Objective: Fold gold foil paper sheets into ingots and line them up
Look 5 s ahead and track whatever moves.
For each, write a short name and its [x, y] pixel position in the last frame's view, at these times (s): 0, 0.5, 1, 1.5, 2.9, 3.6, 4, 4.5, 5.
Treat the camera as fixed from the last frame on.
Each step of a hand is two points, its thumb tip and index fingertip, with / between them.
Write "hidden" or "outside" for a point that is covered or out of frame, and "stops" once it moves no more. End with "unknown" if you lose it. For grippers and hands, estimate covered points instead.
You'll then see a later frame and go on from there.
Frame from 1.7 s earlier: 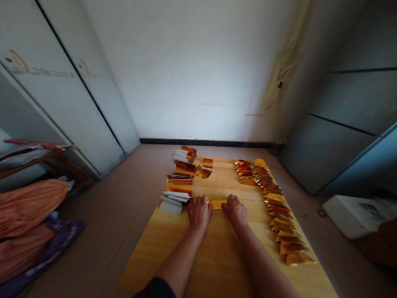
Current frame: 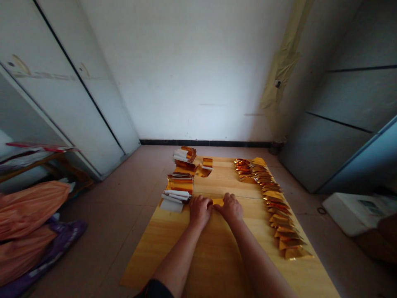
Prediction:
left hand: [210, 205]/[211, 203] [204, 207]/[211, 205] [209, 206]/[210, 197] [208, 206]/[210, 197] [214, 214]/[221, 209] [214, 209]/[216, 208] [212, 203]/[211, 205] [212, 202]/[209, 202] [209, 202]/[209, 200]
right hand: [217, 205]/[224, 200] [226, 205]/[225, 202] [227, 204]/[225, 196] [225, 201]/[223, 196] [228, 211]/[224, 213] [228, 209]/[228, 216] [229, 205]/[228, 210] [228, 203]/[229, 206] [227, 203]/[229, 204]

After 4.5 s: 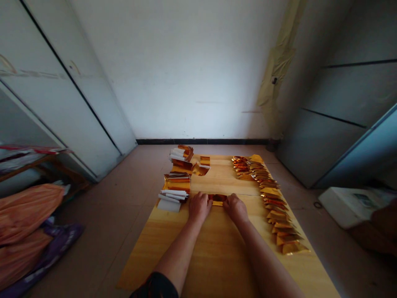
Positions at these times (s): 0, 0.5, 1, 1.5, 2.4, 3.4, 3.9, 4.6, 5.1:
left hand: [210, 200]/[207, 201] [207, 200]/[207, 198] [206, 203]/[209, 203] [207, 204]/[209, 203] [207, 205]/[209, 202] [205, 205]/[208, 199] [206, 205]/[209, 201] [205, 206]/[209, 199] [203, 210]/[210, 206]
right hand: [226, 200]/[227, 204] [225, 200]/[227, 202] [226, 200]/[224, 201] [218, 204]/[223, 200] [228, 203]/[226, 202] [225, 202]/[224, 200] [225, 202]/[225, 203] [228, 203]/[225, 204] [231, 212]/[225, 208]

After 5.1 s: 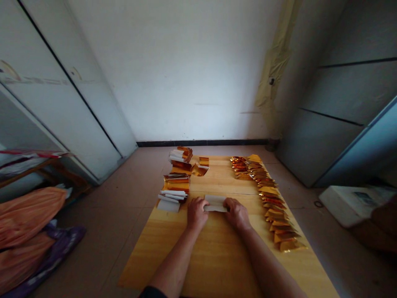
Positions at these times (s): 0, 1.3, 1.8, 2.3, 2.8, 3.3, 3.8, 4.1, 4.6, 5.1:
left hand: [203, 210]/[209, 206] [200, 209]/[210, 208] [211, 209]/[210, 210] [211, 212]/[215, 211] stops
right hand: [230, 211]/[224, 208] [228, 209]/[223, 212] [222, 207]/[224, 211] [229, 205]/[226, 202] [222, 200]/[219, 195] [218, 206]/[215, 207] [219, 207]/[217, 207] [233, 205]/[226, 202] [225, 211]/[221, 209] [230, 207]/[226, 208]

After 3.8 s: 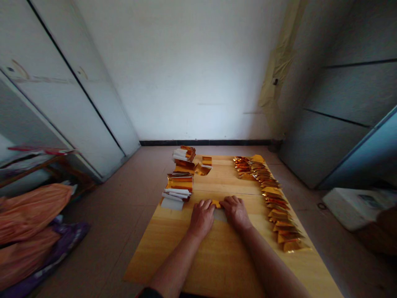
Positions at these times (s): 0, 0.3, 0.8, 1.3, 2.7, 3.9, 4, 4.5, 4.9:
left hand: [211, 211]/[216, 206] [211, 212]/[216, 207] [212, 212]/[217, 204] [211, 211]/[218, 205] [215, 212]/[219, 206] [214, 213]/[218, 211] [215, 212]/[219, 211] [215, 215]/[219, 215] [218, 215]/[219, 214]
right hand: [222, 206]/[219, 206] [236, 205]/[229, 202] [228, 211]/[223, 209] [232, 206]/[229, 208] [227, 214]/[222, 211] [224, 206]/[225, 208] [224, 205]/[225, 208] [228, 206]/[226, 206] [228, 205]/[223, 207]

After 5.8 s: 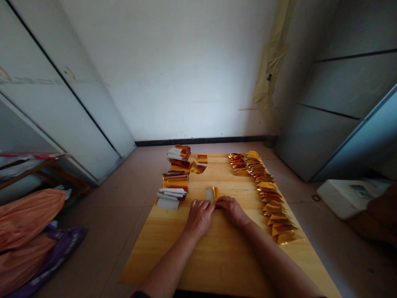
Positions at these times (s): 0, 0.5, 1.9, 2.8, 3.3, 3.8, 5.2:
right hand: [221, 207]/[213, 208] [222, 205]/[219, 207] [215, 199]/[215, 200] [215, 197]/[216, 199] [220, 199]/[217, 198] [219, 196]/[217, 197] [222, 206]/[223, 208]

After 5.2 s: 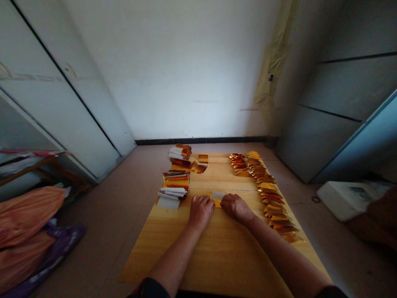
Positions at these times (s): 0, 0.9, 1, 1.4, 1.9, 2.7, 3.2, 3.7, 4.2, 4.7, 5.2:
left hand: [213, 205]/[213, 206] [213, 203]/[213, 206] [214, 205]/[213, 206] [212, 203]/[214, 205] [212, 203]/[214, 205] [212, 213]/[217, 208] [214, 213]/[219, 205] [215, 215]/[220, 205] [211, 207]/[214, 207] stops
right hand: [223, 206]/[224, 208] [222, 205]/[224, 208] [222, 205]/[224, 207] [221, 202]/[223, 204] [224, 203]/[225, 206] [221, 200]/[222, 201] [220, 200]/[222, 200] [225, 198]/[222, 197] [222, 204]/[220, 204] [221, 215]/[217, 210] [217, 209]/[217, 211]

